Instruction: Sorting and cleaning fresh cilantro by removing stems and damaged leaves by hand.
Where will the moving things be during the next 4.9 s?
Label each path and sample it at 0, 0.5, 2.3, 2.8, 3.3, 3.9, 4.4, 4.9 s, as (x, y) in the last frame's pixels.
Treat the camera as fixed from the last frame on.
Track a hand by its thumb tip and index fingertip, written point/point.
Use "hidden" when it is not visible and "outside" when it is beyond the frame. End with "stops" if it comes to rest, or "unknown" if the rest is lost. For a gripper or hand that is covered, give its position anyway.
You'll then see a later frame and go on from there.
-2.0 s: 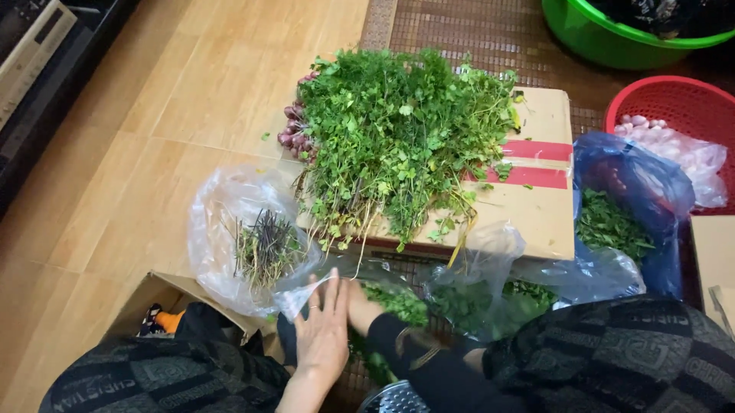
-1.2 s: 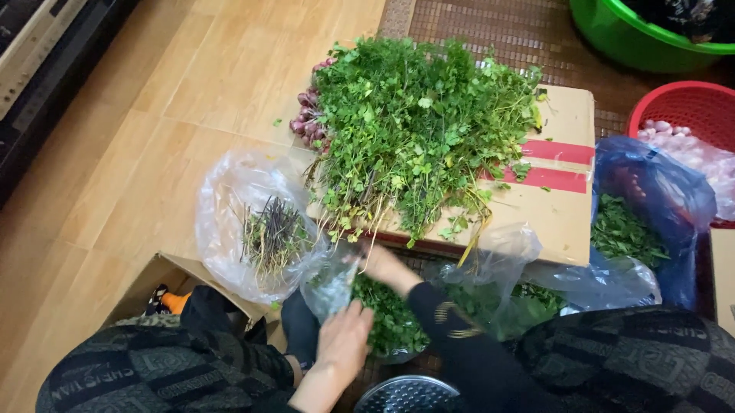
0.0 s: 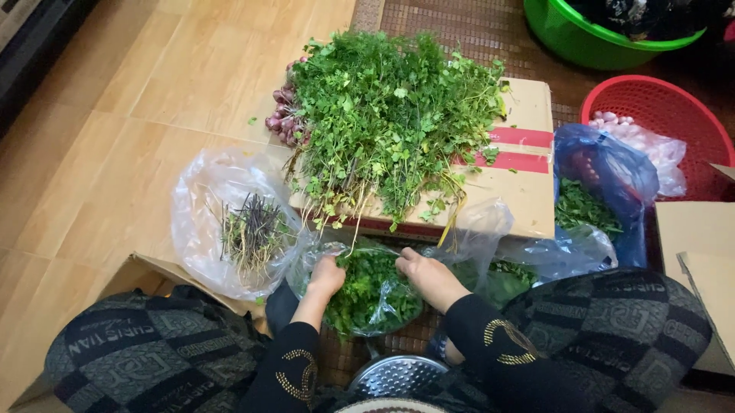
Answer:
clear plastic bag of picked leaves: (362, 289) (359, 283) hidden hidden hidden (332, 251) stops
left hand: (341, 270)/(339, 261) (355, 263)/(339, 248) (404, 237)/(392, 218) unknown
right hand: (411, 271)/(408, 274) (391, 301)/(393, 300) (407, 244)/(411, 230) unknown

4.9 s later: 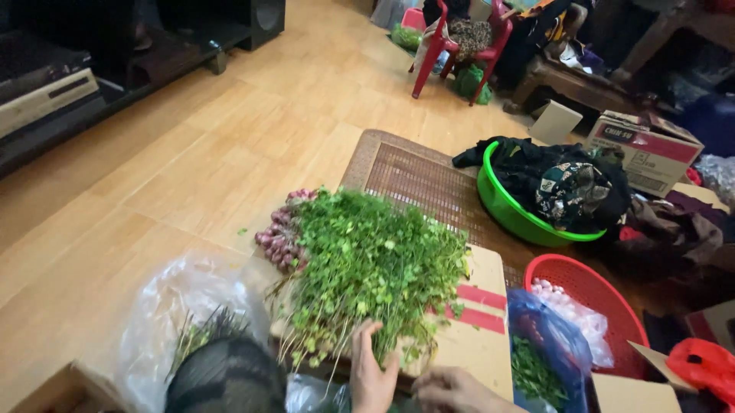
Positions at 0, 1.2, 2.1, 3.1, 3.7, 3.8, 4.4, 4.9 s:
long-stemmed bunch of herb sprigs: (390, 310) (413, 265) (395, 277) (361, 257) (403, 262) (401, 261) (460, 228) (407, 263)
left hand: (394, 360)/(382, 328) (402, 324)/(383, 304) (384, 320)/(368, 307) (344, 321)/(325, 323) (386, 324)/(394, 293) (386, 322)/(389, 290) (390, 305)/(378, 278) (413, 324)/(390, 320)
right hand: (425, 383)/(420, 379) (408, 315)/(405, 309) (418, 314)/(415, 321) (415, 344)/(413, 334) (397, 344)/(395, 330) (398, 344)/(395, 330) (439, 332)/(439, 321) (412, 334)/(412, 330)

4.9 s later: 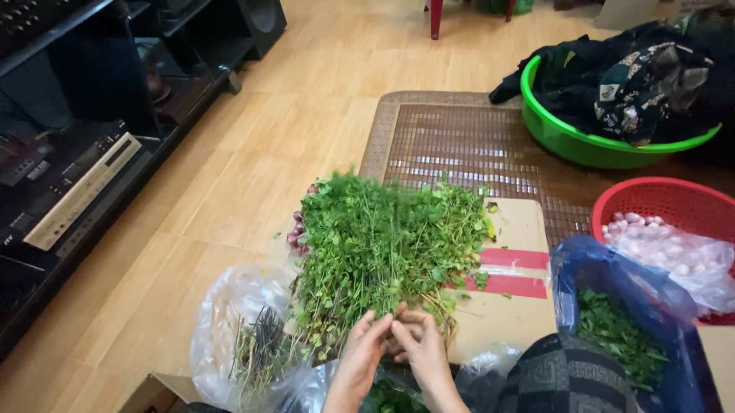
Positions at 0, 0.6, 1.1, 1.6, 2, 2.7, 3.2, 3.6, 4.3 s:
long-stemmed bunch of herb sprigs: (385, 252) (388, 255) (379, 254) (368, 242) (375, 255) (389, 248) (386, 246) (378, 247) (362, 243)
left hand: (389, 318)/(381, 312) (389, 323)/(373, 313) (377, 319)/(379, 311) (368, 311)/(372, 304) (385, 317)/(359, 309) (376, 322)/(353, 315) (355, 298)/(370, 292) (366, 312)/(370, 298) (356, 304)/(365, 293)
right hand: (397, 325)/(403, 319) (414, 301)/(412, 293) (415, 308)/(415, 299) (461, 283)/(486, 259) (394, 311)/(395, 306) (412, 305)/(404, 296) (397, 320)/(393, 313) (416, 309)/(416, 305) (440, 295)/(438, 286)

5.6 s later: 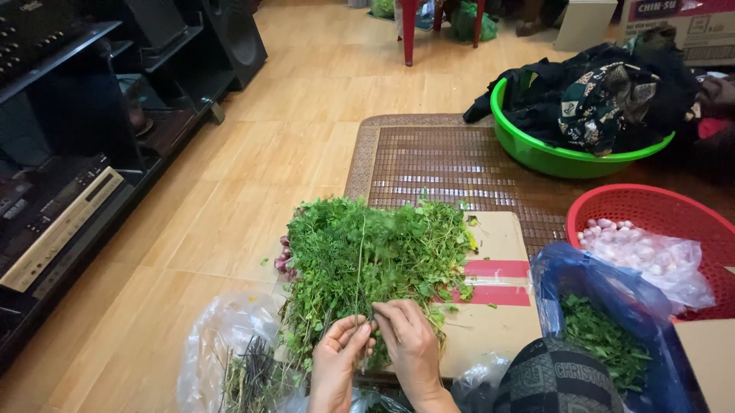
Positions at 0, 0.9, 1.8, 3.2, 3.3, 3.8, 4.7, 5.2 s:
long-stemmed bunch of herb sprigs: (361, 266) (351, 274) (361, 267) (356, 268) (358, 269) (364, 272) (354, 283) (344, 315)
handful of plucked herb leaves: hidden hidden hidden hidden hidden hidden (437, 235) (466, 223)
left hand: (366, 332)/(364, 320) (356, 335)/(356, 321) (353, 324)/(357, 306) (352, 322)/(365, 324) (357, 324)/(368, 325) (357, 326)/(368, 327) (345, 317)/(359, 324) (357, 335)/(359, 331)
right hand: (379, 319)/(377, 304) (380, 293)/(374, 291) (426, 216)/(417, 214) (371, 272)/(365, 273) (364, 279)/(362, 280) (395, 245)/(394, 251) (379, 257)/(373, 252) (484, 183)/(478, 183)

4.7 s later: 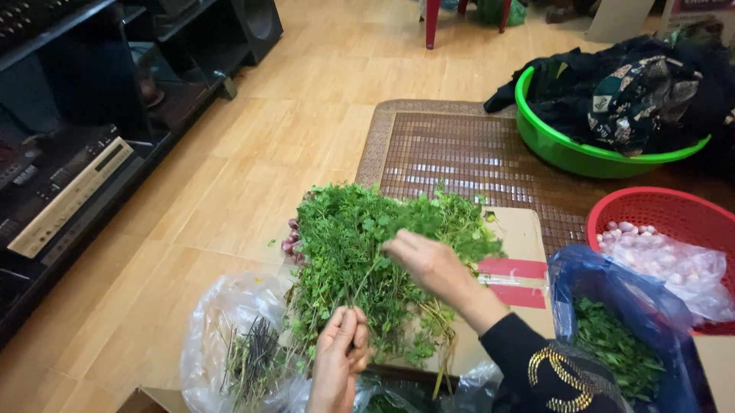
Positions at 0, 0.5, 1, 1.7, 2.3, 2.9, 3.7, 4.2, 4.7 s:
long-stemmed bunch of herb sprigs: (363, 279) (350, 309) (332, 313) (328, 331) (328, 331) (300, 326) (326, 331) (300, 337) (230, 373)
handful of plucked herb leaves: (454, 235) (484, 225) (496, 239) hidden hidden (467, 244) (416, 335) (509, 271) (443, 331)
left hand: (351, 313)/(366, 321) (361, 331)/(364, 326) (366, 332)/(360, 339) (359, 330)/(338, 334) (360, 330)/(339, 340) (330, 329)/(313, 334) (351, 329)/(341, 335) (311, 327)/(308, 327) (235, 377)/(224, 377)
right hand: (391, 254)/(385, 249) (507, 183)/(500, 183) (493, 194)/(497, 200) (403, 252)/(405, 252) (397, 262)/(389, 252) (470, 203)/(459, 207) (366, 308)/(366, 313) (427, 269)/(432, 221) (396, 293)/(407, 295)

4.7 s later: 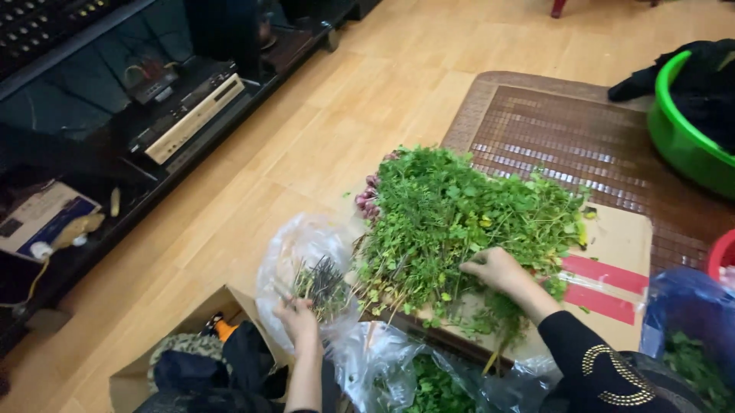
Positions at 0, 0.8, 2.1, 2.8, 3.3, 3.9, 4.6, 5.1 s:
dark-stemmed herb sprig: (465, 247) (454, 258) (447, 232) (448, 247) (444, 252) (405, 271) (415, 268) (432, 309)
handful of plucked herb leaves: (503, 315) (503, 312) (541, 280) hidden hidden (616, 220) (495, 312) (609, 222)
left hand: (298, 303)/(289, 301) (447, 290)/(444, 278) (428, 304)/(428, 292) (415, 296)/(414, 285) (417, 289)/(414, 286) (411, 290)/(408, 280) (422, 286)/(425, 277) (449, 317)/(442, 310)
right hand: (462, 267)/(472, 271) (456, 262)/(453, 268) (509, 225)/(505, 216) (460, 259)/(451, 251) (458, 258)/(451, 255) (677, 178)/(660, 173) (445, 263)/(441, 265) (529, 203)/(521, 187)

